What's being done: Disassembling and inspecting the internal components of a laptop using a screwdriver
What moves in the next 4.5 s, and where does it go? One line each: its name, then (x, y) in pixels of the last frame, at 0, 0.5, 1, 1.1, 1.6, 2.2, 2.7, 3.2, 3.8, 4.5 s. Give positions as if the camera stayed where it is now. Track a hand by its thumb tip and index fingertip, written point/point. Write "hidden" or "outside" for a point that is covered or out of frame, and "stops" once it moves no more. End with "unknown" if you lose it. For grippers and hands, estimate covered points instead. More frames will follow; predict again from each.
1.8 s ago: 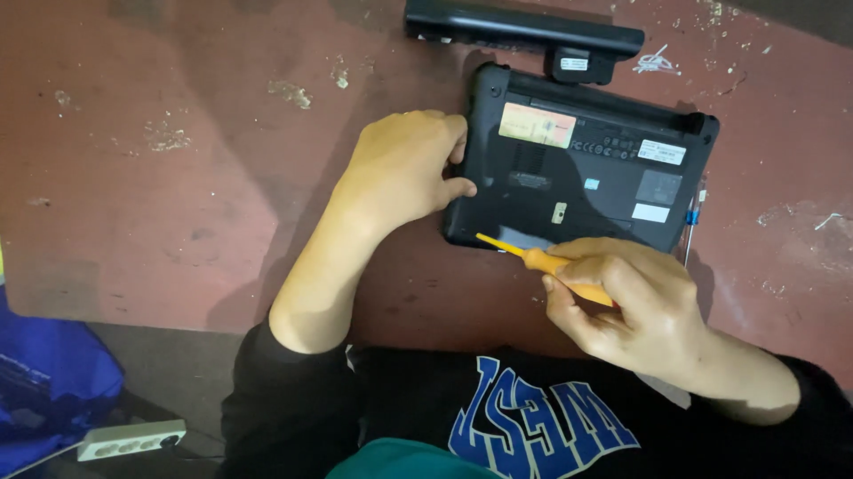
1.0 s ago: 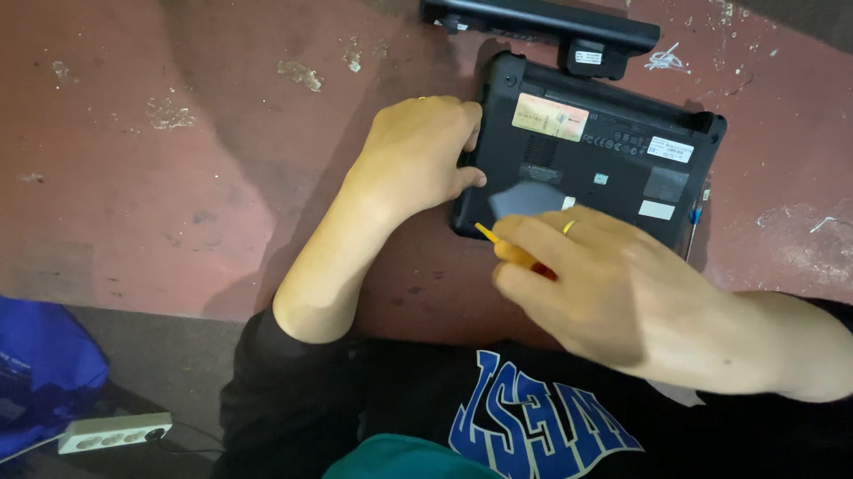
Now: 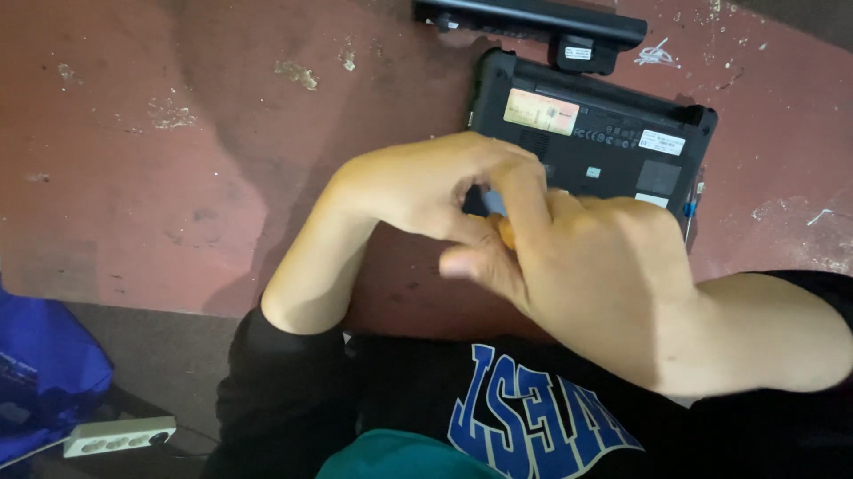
yellow screwdriver with red cap: (507, 233) (515, 228) (500, 250) (503, 241) (503, 238) (506, 239) (513, 239) (515, 235) (520, 251) (488, 212)
left hand: (494, 246)/(517, 223) (493, 284)/(556, 210) (471, 273)/(551, 221) (497, 272)/(516, 233) (507, 257)/(523, 240) (480, 284)/(547, 221) (492, 253)/(576, 180) (505, 230)/(543, 225) (509, 228)/(514, 242) (501, 237)/(536, 218)
right hand: (448, 273)/(519, 167) (483, 254)/(576, 215) (489, 273)/(561, 250) (472, 258)/(557, 228) (470, 260)/(564, 237) (471, 261)/(565, 238) (508, 269)/(580, 260) (554, 260)/(510, 235) (528, 258)/(529, 242) (464, 264)/(514, 156)

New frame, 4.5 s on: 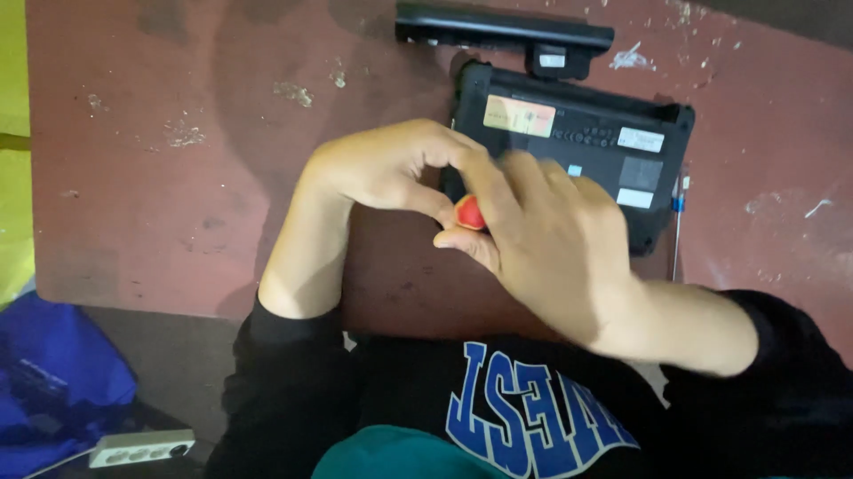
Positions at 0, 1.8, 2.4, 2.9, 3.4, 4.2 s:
yellow screwdriver with red cap: (468, 213) (698, 231) stops
black laptop battery pack: (507, 31) (523, 21) (607, 47) (609, 55) (611, 62) (618, 66)
left hand: (466, 229)/(497, 210) (446, 17)/outside (519, 39)/(523, 12) unknown
right hand: (426, 252)/(473, 155) (688, 81)/(704, 11) unknown

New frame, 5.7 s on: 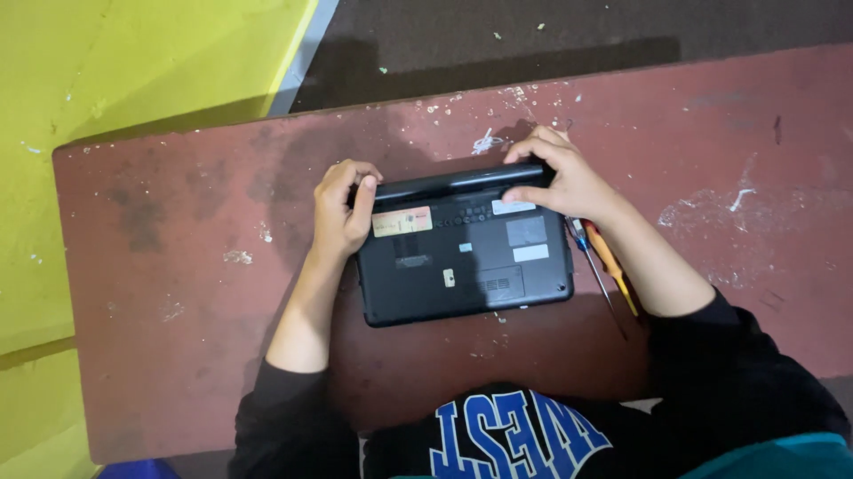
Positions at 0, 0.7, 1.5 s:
yellow screwdriver with red cap: (610, 263) (610, 263) (419, 324)
left hand: (372, 175)/(381, 178) (379, 264)/(370, 213) (365, 306)/(366, 237)
right hand: (505, 200)/(510, 162) (593, 235)/(611, 204) (390, 335)/(389, 331)

